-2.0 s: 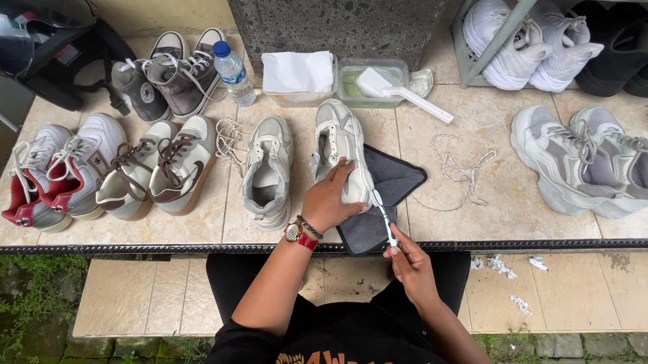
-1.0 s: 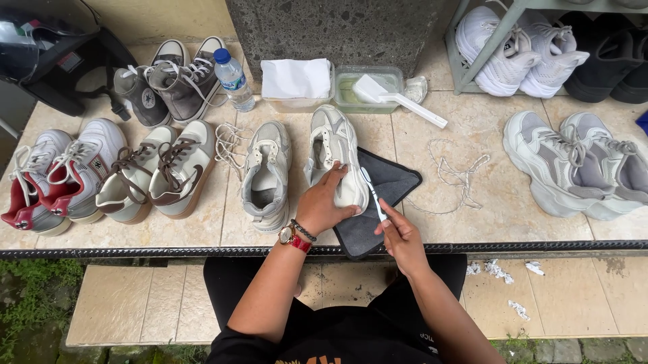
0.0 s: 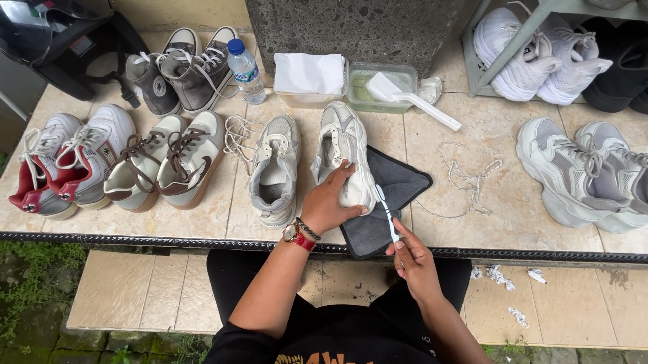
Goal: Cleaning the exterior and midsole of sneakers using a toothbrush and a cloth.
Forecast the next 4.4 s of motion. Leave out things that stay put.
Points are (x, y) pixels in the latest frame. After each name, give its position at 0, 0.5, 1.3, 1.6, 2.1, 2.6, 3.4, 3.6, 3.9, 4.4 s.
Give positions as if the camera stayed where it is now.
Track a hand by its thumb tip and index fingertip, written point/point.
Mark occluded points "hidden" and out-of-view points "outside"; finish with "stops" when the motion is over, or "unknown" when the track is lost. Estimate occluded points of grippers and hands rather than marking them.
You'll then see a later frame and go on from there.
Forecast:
white and grey unlaced sneaker: (344, 155) (344, 156) (347, 155) (349, 156) (346, 152) (333, 147) (332, 154) (333, 155) (337, 156) (340, 155)
white and blue toothbrush: (388, 213) (384, 197) (381, 182) (385, 164) (388, 164) (379, 165) (375, 169) (376, 170) (377, 171) (375, 186)
right hand: (397, 242)/(395, 220) (395, 224)/(392, 203) (393, 211)/(390, 191) (393, 194)/(393, 172) (392, 190)/(394, 169) (383, 187)/(388, 166) (379, 193)/(385, 172) (380, 195)/(386, 173) (382, 197)/(386, 175) (382, 211)/(382, 191)

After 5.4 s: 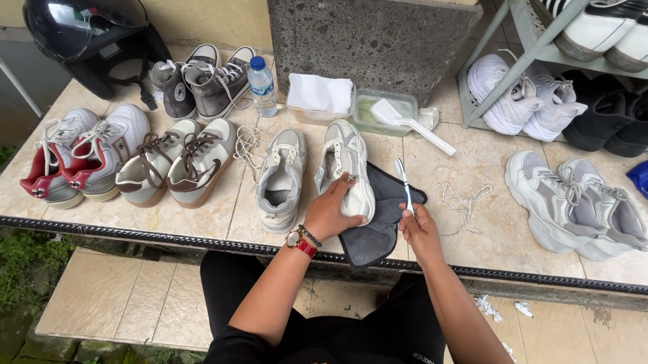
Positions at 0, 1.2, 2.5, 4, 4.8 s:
white and blue toothbrush: (406, 187) (436, 130) (389, 140) (383, 151) (388, 145)
dark grey cloth: (379, 214) (381, 209) (372, 230) (370, 237) (370, 238)
right hand: (407, 211)/(400, 206) (399, 152)/(417, 156) (372, 162)/(381, 169) (364, 178)/(378, 182) (368, 173)/(378, 178)

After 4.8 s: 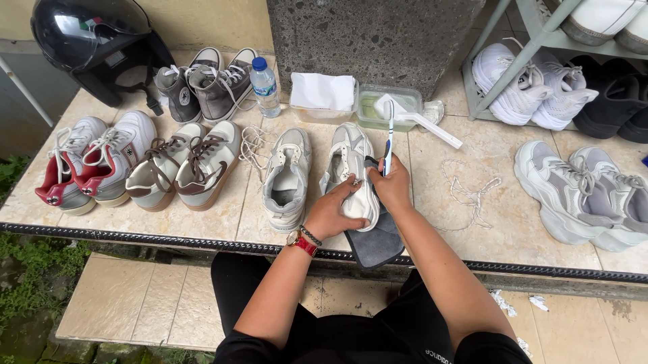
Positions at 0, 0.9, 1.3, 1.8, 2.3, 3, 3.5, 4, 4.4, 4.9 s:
white and blue toothbrush: (390, 140) (377, 156) (394, 184) (387, 172) (396, 172) (389, 188) (390, 192) (392, 164) (399, 175) (397, 147)
right hand: (372, 168)/(382, 172) (364, 188)/(374, 190) (372, 209)/(386, 218) (372, 203)/(381, 203) (373, 198)/(385, 203) (369, 213)/(380, 220) (372, 219)/(380, 225) (371, 188)/(379, 195) (372, 197)/(383, 204) (372, 167)/(382, 172)

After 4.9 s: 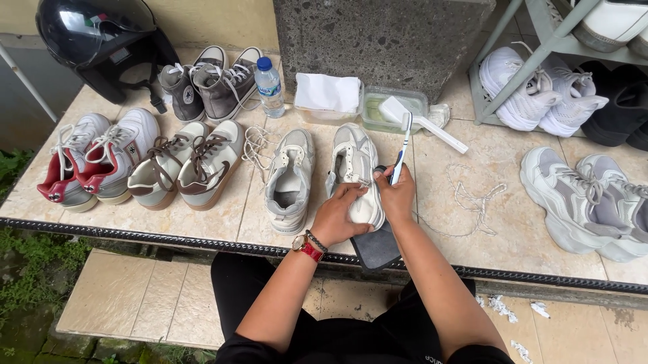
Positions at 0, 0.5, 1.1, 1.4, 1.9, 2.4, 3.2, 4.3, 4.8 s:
white and blue toothbrush: (402, 151) (406, 185) (389, 153) (398, 166) (394, 164) (375, 151) (382, 149) (392, 144) (387, 171)
right hand: (377, 170)/(387, 176) (386, 206)/(388, 203) (377, 177)/(377, 166) (388, 193)/(386, 184) (384, 188)/(379, 183) (367, 174)/(371, 159) (377, 176)/(373, 171) (378, 170)/(376, 163) (384, 200)/(374, 193)

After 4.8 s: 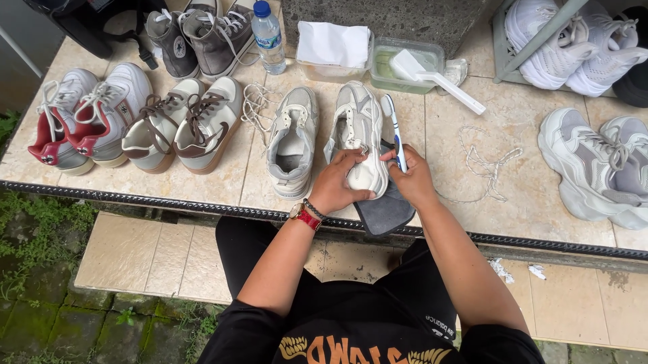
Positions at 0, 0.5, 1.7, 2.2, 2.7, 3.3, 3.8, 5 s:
white and blue toothbrush: (396, 133) (408, 172) (397, 189) (393, 169) (390, 170) (390, 173) (401, 193) (398, 191)
dark grey cloth: (386, 202) (385, 202) (405, 185) stops
right hand: (391, 165)/(381, 158) (401, 201)/(396, 196) (404, 219)/(406, 197) (400, 197)/(401, 175) (399, 199)/(400, 177) (400, 202)/(401, 180) (409, 224)/(409, 200) (406, 223)/(407, 199)

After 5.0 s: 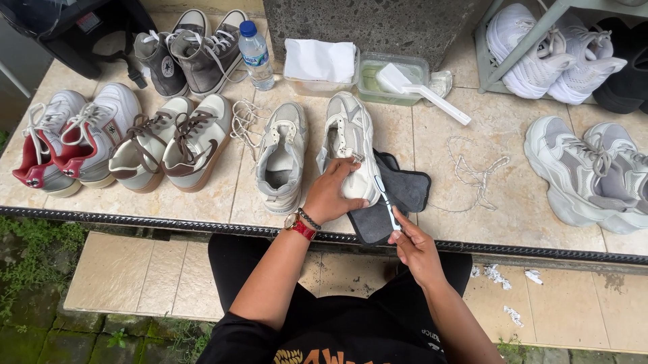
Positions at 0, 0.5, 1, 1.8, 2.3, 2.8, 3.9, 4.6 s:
white and blue toothbrush: (387, 202) (388, 193) (380, 169) (389, 186) (388, 188) (387, 187) (376, 149) (378, 159)
right hand: (395, 234)/(395, 210) (395, 222)/(396, 199) (390, 196)/(389, 175) (398, 207)/(395, 187) (396, 211)/(394, 190) (396, 212)/(395, 190) (387, 178)/(384, 156) (390, 187)/(385, 162)

